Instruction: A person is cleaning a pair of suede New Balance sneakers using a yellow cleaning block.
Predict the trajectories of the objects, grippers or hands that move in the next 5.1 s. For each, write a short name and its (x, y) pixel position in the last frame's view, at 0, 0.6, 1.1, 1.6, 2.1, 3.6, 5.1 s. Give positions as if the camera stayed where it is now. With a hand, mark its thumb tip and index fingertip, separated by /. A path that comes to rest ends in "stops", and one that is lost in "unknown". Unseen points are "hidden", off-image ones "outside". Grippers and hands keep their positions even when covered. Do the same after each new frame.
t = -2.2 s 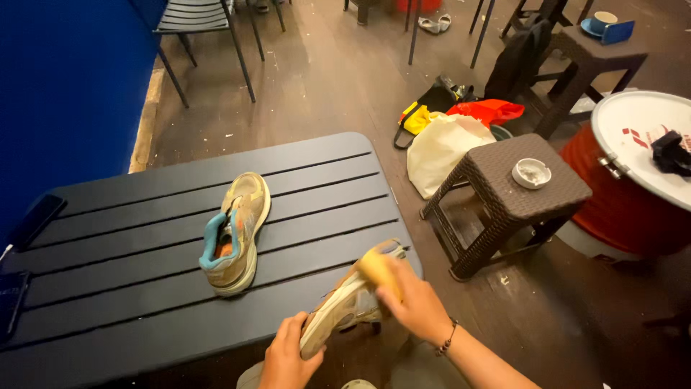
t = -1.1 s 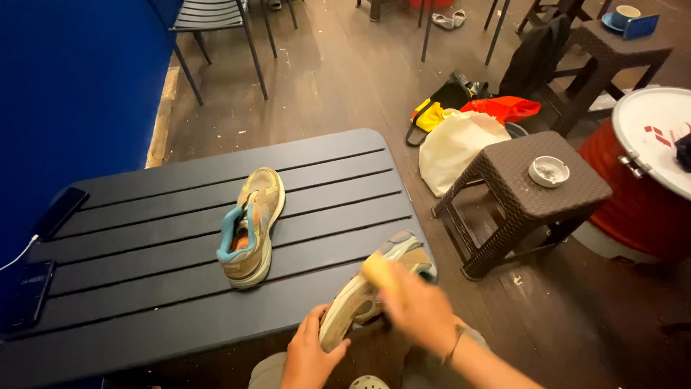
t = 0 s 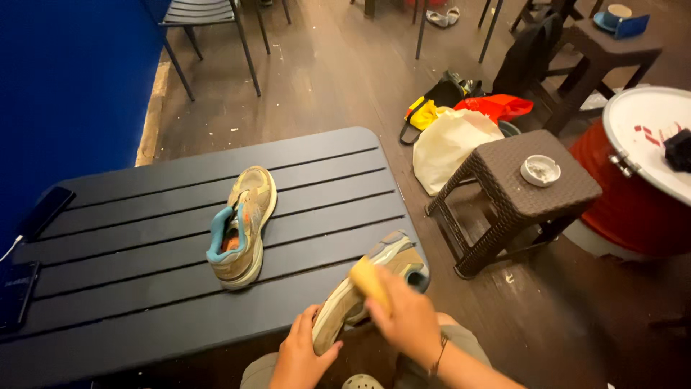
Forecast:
tan suede New Balance sneaker: (355, 293) (371, 287) (343, 282) (346, 285) (346, 287) (336, 301) (346, 301)
yellow cleaning block brush: (369, 282) (425, 239) (421, 241) (393, 255) (402, 248) (388, 271) (388, 259)
left hand: (340, 345)/(321, 307) (313, 310)/(319, 314) (325, 332)/(286, 287) (336, 352)/(294, 285) (328, 359)/(296, 287) (305, 367)/(288, 286) (322, 369)/(301, 289)
right hand: (371, 302)/(378, 269) (422, 252)/(433, 228) (422, 254)/(426, 229) (399, 271)/(398, 243) (405, 265)/(408, 231) (391, 292)/(391, 259) (388, 280)/(392, 247)

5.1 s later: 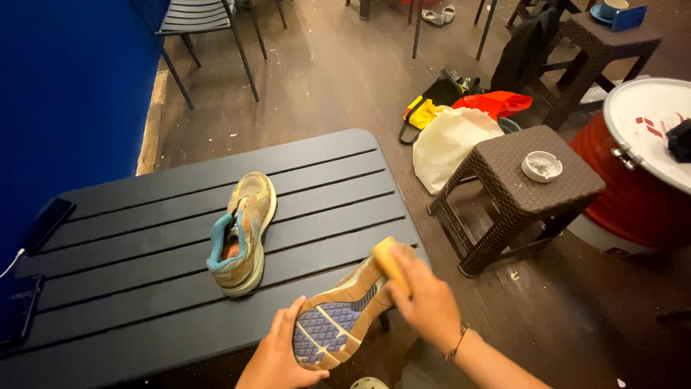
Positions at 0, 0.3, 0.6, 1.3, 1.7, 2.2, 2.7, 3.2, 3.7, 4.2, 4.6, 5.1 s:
tan suede New Balance sneaker: (350, 306) (349, 303) (342, 305) (343, 298) (343, 292) (348, 296) (350, 299) (352, 301) (363, 299) (358, 298) (357, 297) (372, 302)
yellow cleaning block brush: (391, 263) (407, 245) (402, 263) (411, 251) (355, 319) (416, 239) (419, 239) (374, 276) (377, 274) (375, 287) (375, 287) (389, 272)
left hand: (327, 376)/(304, 295) (327, 374)/(301, 295) (321, 374)/(294, 294) (322, 369)/(293, 290) (321, 371)/(292, 291) (326, 369)/(298, 291) (329, 372)/(302, 292) (334, 374)/(304, 293) (356, 366)/(311, 297) (354, 356)/(310, 291) (354, 356)/(310, 291) (365, 366)/(325, 300)
right hand: (391, 284)/(394, 250) (407, 266)/(414, 233) (406, 280)/(405, 247) (411, 268)/(418, 236) (363, 341)/(353, 304) (417, 254)/(422, 224) (421, 253)/(425, 225) (379, 300)/(377, 264) (380, 293)/(381, 259) (380, 311)/(377, 275) (379, 307)/(376, 269) (389, 290)/(395, 253)

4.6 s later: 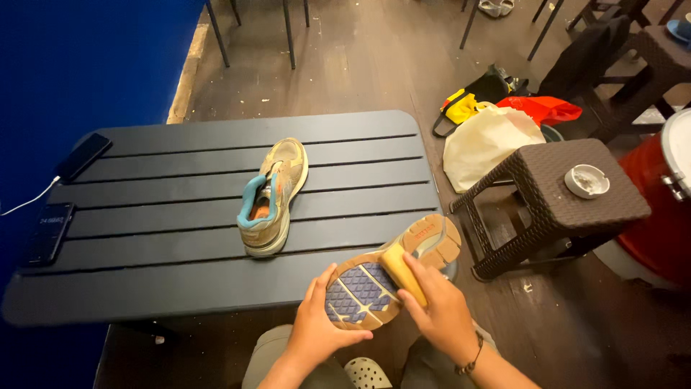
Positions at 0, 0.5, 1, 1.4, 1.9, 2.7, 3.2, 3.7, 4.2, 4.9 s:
tan suede New Balance sneaker: (381, 279) (395, 286) (407, 275) (401, 278) (406, 278) (393, 275) (379, 266) (383, 270) (389, 266) (396, 268)
yellow cleaning block brush: (402, 272) (419, 260) (361, 308) (348, 332) (374, 302) (352, 340) (387, 313) (436, 256) (385, 296) (388, 287)
left hand: (371, 335)/(335, 265) (379, 347)/(348, 276) (364, 333)/(354, 281) (359, 321)/(352, 282) (380, 339)/(356, 282) (343, 305)/(340, 274) (362, 322)/(327, 270) (365, 326)/(333, 270) (369, 330)/(334, 273) (374, 335)/(339, 274)
right hand: (403, 292)/(406, 255) (416, 278)/(428, 243) (365, 336)/(367, 297) (352, 359)/(347, 323) (375, 323)/(380, 285) (358, 363)/(348, 326) (387, 336)/(392, 296) (436, 272)/(442, 239) (382, 320)/(389, 279) (384, 313)/(396, 271)

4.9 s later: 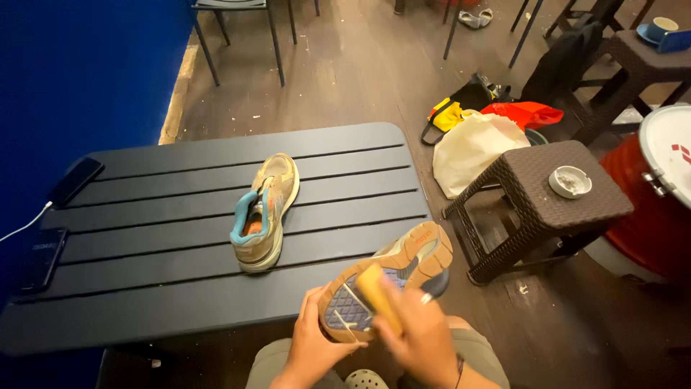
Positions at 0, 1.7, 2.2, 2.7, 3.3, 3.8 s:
yellow cleaning block brush: (378, 295) (381, 298) (391, 294) (381, 309) (422, 260) (402, 281)
left hand: (368, 344)/(331, 285) (374, 340)/(336, 288) (362, 325)/(337, 295) (343, 313)/(338, 298) (352, 318)/(335, 294) (365, 333)/(328, 279)
right hand: (375, 321)/(385, 279) (378, 311)/(377, 290) (386, 318)/(399, 281) (384, 324)/(391, 287) (415, 283)/(422, 251) (406, 294)/(413, 260)

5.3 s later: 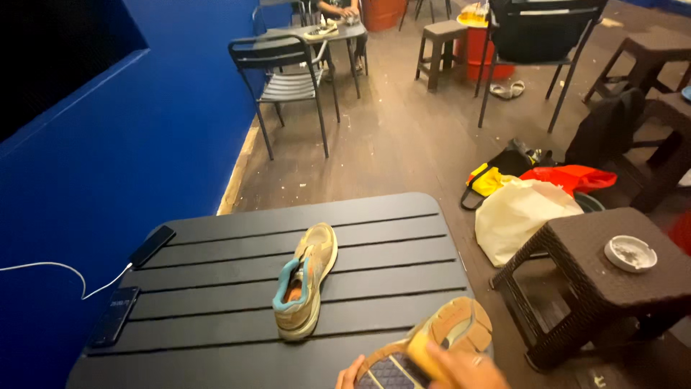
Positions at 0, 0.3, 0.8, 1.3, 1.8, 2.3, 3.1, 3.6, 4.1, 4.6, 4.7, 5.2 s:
tan suede New Balance sneaker: (421, 354) (417, 360) (414, 361) (411, 374) (391, 366) (392, 368) (393, 371) (399, 369) stops
yellow cleaning block brush: (429, 358) (435, 359) (441, 346) (460, 335) (452, 335) (457, 336) (460, 324) (481, 320) (439, 350) (441, 344) (471, 322) (463, 328)
left hand: (373, 379)/(363, 357) (367, 382)/(361, 358) outside/(363, 363) outside/(357, 354) outside/(340, 348) outside/(341, 350) outside/(341, 353) outside/(343, 355) stops
right hand: (441, 379)/(436, 332) (437, 380)/(442, 337) (441, 369)/(447, 330) (456, 354)/(463, 317) (455, 353)/(462, 318) (454, 358)/(462, 318) (458, 346)/(468, 310) (471, 338)/(485, 306) (440, 371)/(446, 332) (444, 366)/(448, 326) (464, 344)/(475, 310) (460, 353)/(468, 316)

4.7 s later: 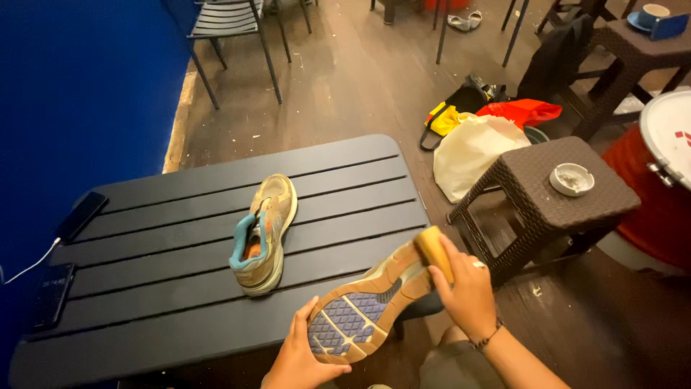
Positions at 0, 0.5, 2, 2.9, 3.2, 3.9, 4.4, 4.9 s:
tan suede New Balance sneaker: (369, 303) (368, 305) (368, 309) (372, 306) (371, 304) (374, 302) (386, 289) (376, 302)
yellow cleaning block brush: (434, 253) (426, 260) (421, 263) (432, 254) (430, 251) (449, 243) (370, 311) (388, 300)
left hand: (350, 369)/(314, 298) (350, 371)/(316, 298) (351, 373)/(318, 301) (357, 372)/(319, 299) (357, 371)/(318, 298) (356, 369)/(317, 298) (366, 365)/(326, 297) (376, 362)/(326, 308)
right hand: (428, 274)/(437, 241) (424, 282)/(431, 248) (426, 274)/(437, 243) (422, 275)/(435, 243) (427, 272)/(433, 241) (443, 259)/(453, 229) (376, 335)/(375, 300) (381, 326)/(391, 285)

